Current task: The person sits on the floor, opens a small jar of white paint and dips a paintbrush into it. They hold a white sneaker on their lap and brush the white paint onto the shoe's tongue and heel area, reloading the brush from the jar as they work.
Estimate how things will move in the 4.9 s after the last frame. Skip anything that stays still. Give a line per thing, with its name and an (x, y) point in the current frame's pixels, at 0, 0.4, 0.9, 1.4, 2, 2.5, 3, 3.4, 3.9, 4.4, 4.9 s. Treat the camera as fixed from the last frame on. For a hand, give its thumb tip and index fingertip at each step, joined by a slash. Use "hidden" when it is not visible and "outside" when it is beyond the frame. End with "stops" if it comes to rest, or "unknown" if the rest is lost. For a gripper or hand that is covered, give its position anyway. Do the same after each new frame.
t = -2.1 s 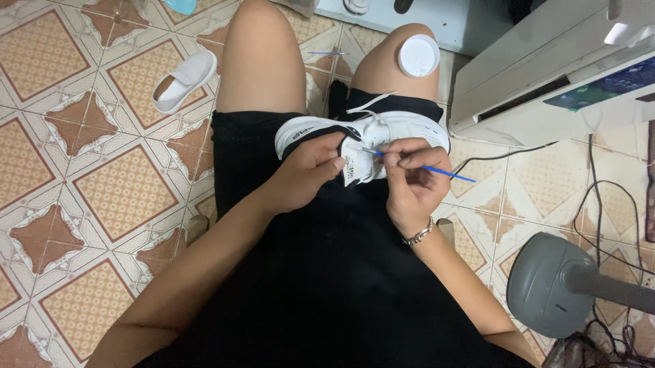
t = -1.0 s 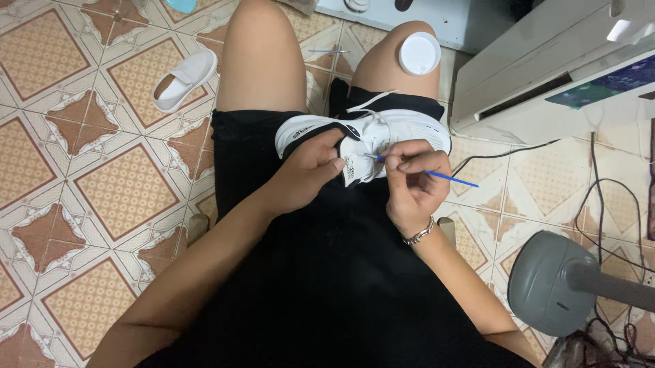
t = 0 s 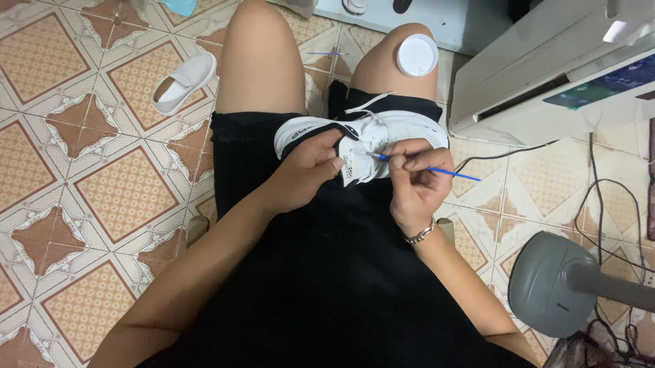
blue paintbrush: (421, 166) (421, 169) (417, 164) (419, 165) (412, 167) (416, 170) (423, 169) (421, 170) (415, 154) (407, 136) (419, 146)
right hand: (395, 157)/(413, 163) (394, 159)/(412, 166) (394, 156)/(411, 162) (394, 157)/(412, 163) (388, 157)/(403, 165) (392, 158)/(407, 166) (396, 161)/(415, 167) (394, 162)/(411, 167) (389, 148)/(408, 150) (378, 133)/(397, 131) (402, 138)/(418, 138)

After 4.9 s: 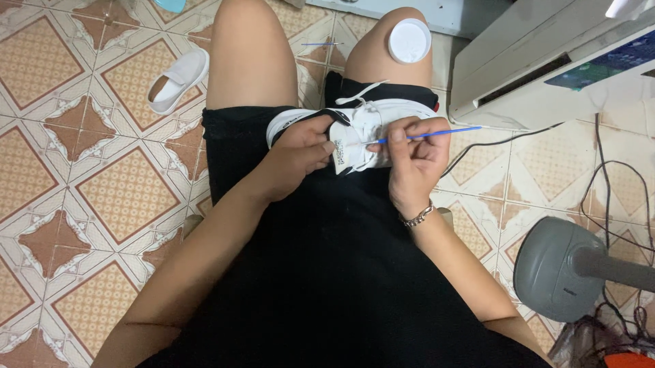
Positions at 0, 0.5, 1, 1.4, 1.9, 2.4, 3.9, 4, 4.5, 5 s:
blue paintbrush: (416, 137) (414, 138) (412, 143) (413, 142) (414, 143) (413, 142) (418, 148) (417, 147) (419, 152) (419, 152)
right hand: (397, 129)/(414, 129) (389, 132)/(408, 131) (386, 138)/(404, 140) (388, 136)/(407, 136) (390, 137)/(408, 136) (391, 136)/(409, 135) (394, 141)/(411, 142) (394, 139)/(411, 141) (391, 146)/(409, 146) (392, 146)/(410, 146)

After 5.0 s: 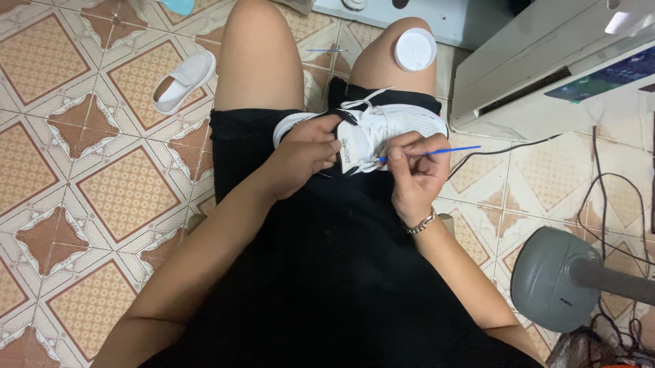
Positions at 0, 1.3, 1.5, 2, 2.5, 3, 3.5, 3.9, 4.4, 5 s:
blue paintbrush: (422, 154) (419, 144) (418, 148) (422, 148) (419, 151) (422, 149) (419, 147) (416, 152) (496, 70) (473, 61)
right hand: (395, 148)/(413, 149) (392, 138)/(407, 138) (391, 144)/(408, 143) (393, 142)/(412, 143) (391, 144)/(410, 146) (393, 143)/(413, 144) (391, 141)/(409, 143) (392, 145)/(410, 147) (470, 58)/(489, 62) (452, 53)/(466, 56)

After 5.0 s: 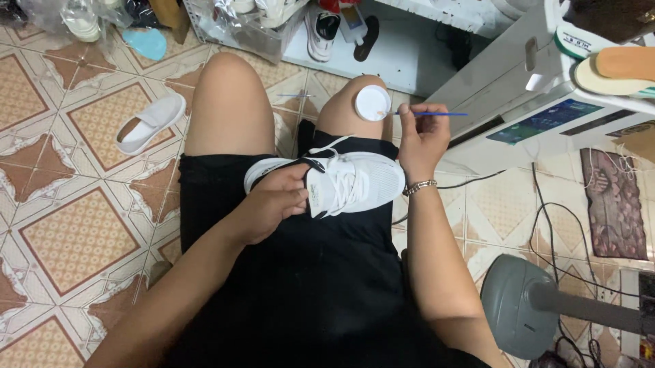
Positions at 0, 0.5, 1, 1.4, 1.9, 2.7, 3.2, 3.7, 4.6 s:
blue paintbrush: (423, 113) (434, 113) (415, 158) (371, 168) (374, 170) (372, 169) (374, 168) (374, 169) (372, 173)
right hand: (404, 106)/(416, 109) (421, 103)/(430, 110) (412, 150)/(419, 153) (351, 170)/(368, 165) stops

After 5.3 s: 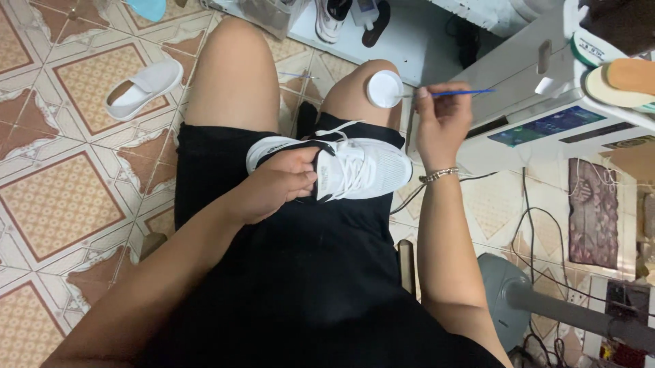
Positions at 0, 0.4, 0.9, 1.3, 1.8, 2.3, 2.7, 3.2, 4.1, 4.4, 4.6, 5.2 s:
blue paintbrush: (442, 94) (435, 94) (440, 96) (441, 96) (446, 100) (445, 104) (430, 97) (438, 99) (389, 170) stops
right hand: (422, 89)/(435, 89) (414, 91)/(425, 90) (420, 90)/(431, 90) (420, 90)/(432, 91) (437, 90)/(444, 94) (424, 96)/(436, 98) (407, 93)/(420, 94) (429, 91)/(437, 95) (366, 170)/(385, 166) (362, 169)/(382, 166) (367, 167)/(386, 166) (365, 163)/(384, 164)

